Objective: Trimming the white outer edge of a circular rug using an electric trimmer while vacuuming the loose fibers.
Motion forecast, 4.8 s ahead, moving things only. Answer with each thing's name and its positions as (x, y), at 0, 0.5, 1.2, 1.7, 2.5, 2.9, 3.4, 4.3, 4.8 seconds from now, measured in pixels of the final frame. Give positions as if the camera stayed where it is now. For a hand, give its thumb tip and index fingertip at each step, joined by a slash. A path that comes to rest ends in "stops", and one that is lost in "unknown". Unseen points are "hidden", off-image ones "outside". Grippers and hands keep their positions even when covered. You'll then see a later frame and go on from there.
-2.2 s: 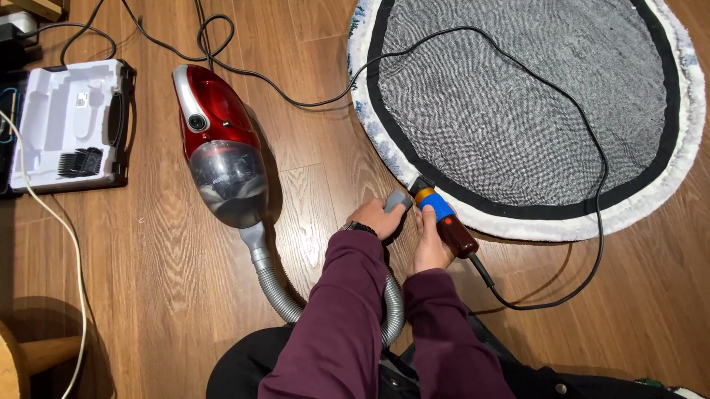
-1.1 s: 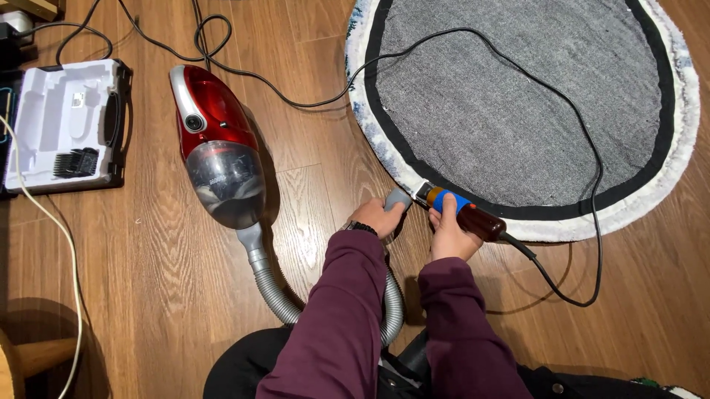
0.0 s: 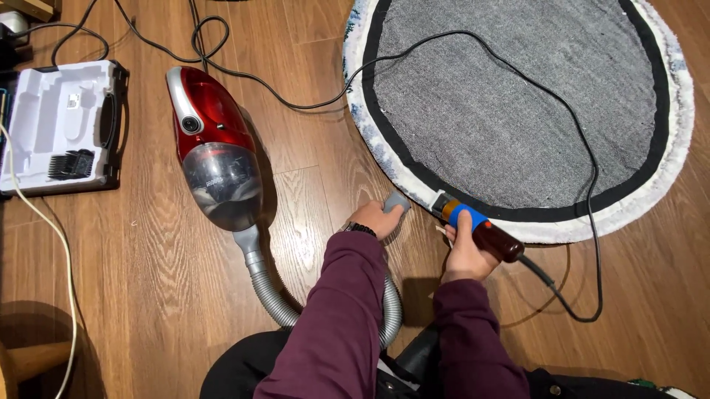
electric trimmer with blue band: (476, 226) (467, 231) (452, 217) (443, 211) (436, 201) (432, 195) (430, 186) (485, 230) (561, 202)
gray vacuum hose with nozzle: (387, 228) (388, 229) (387, 226) (380, 223) (373, 215) (364, 205) (364, 194) (373, 222) (402, 249)
left hand: (399, 207)/(380, 204) (401, 207)/(382, 206) (400, 204)/(379, 204) (388, 200)/(370, 201) (383, 195)/(366, 195) (376, 186)/(357, 186) (376, 178)/(359, 175) (388, 206)/(370, 205) (423, 241)/(395, 235)
right hand: (465, 211)/(475, 222) (455, 215)/(461, 227) (440, 206)/(448, 215) (428, 197)/(435, 208) (422, 189)/(428, 201) (418, 180)/(425, 196) (415, 170)/(424, 186) (486, 215)/(488, 230) (556, 185)/(563, 199)

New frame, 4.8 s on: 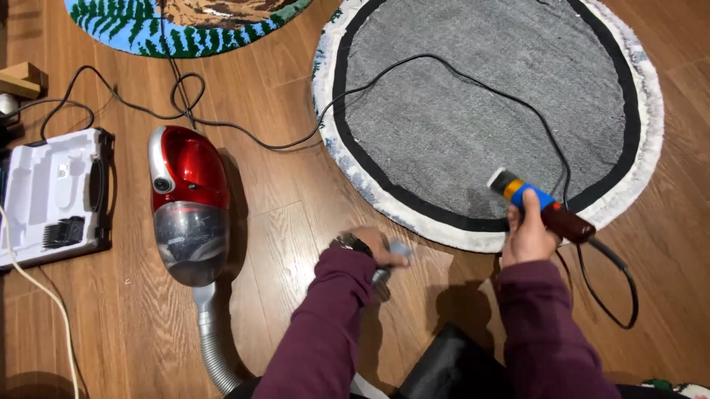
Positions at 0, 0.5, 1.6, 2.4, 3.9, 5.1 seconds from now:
electric trimmer with blue band: (539, 206) (528, 185) (643, 236) (643, 219) (627, 224) (600, 219)
red handheld vacuum cleaner: (190, 204) (190, 204) (190, 204) (285, 230) (226, 214) (201, 212)
gray vacuum hose with nozzle: (383, 275) (386, 391) stops
left hand: (409, 261)/(382, 258) (391, 168)/(379, 150) (295, 257)/(236, 214) (323, 260)/(268, 219) (262, 308)/(251, 309) (234, 249)/(192, 252)
right hand: (530, 190)/(541, 203) (525, 171)/(524, 185) (651, 227)/(633, 222) (663, 210)/(654, 207) (646, 216)/(634, 207) (625, 211)/(610, 207)

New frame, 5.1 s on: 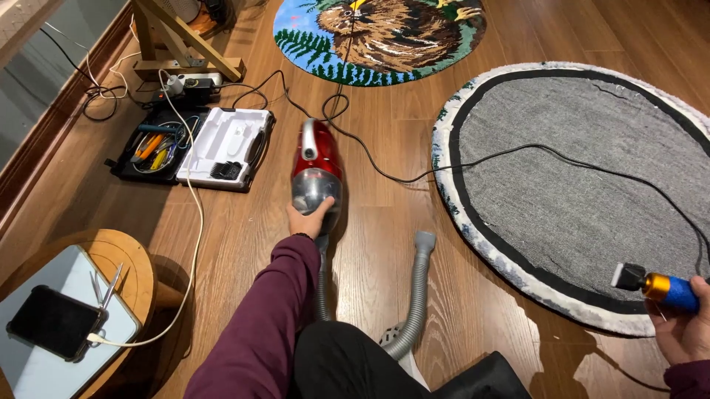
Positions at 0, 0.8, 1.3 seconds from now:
electric trimmer with blue band: (671, 290) (677, 297) (596, 308)
red handheld vacuum cleaner: (316, 173) (298, 171) (298, 171)
gray vacuum hose with nozzle: (419, 286) (419, 286) (457, 302)
left hand: (330, 201)/(298, 199) (410, 210)/(389, 199) (467, 289)/(450, 295)
right hand: (699, 283)/(687, 283) (698, 281)/(661, 278) (590, 299)/(585, 301)

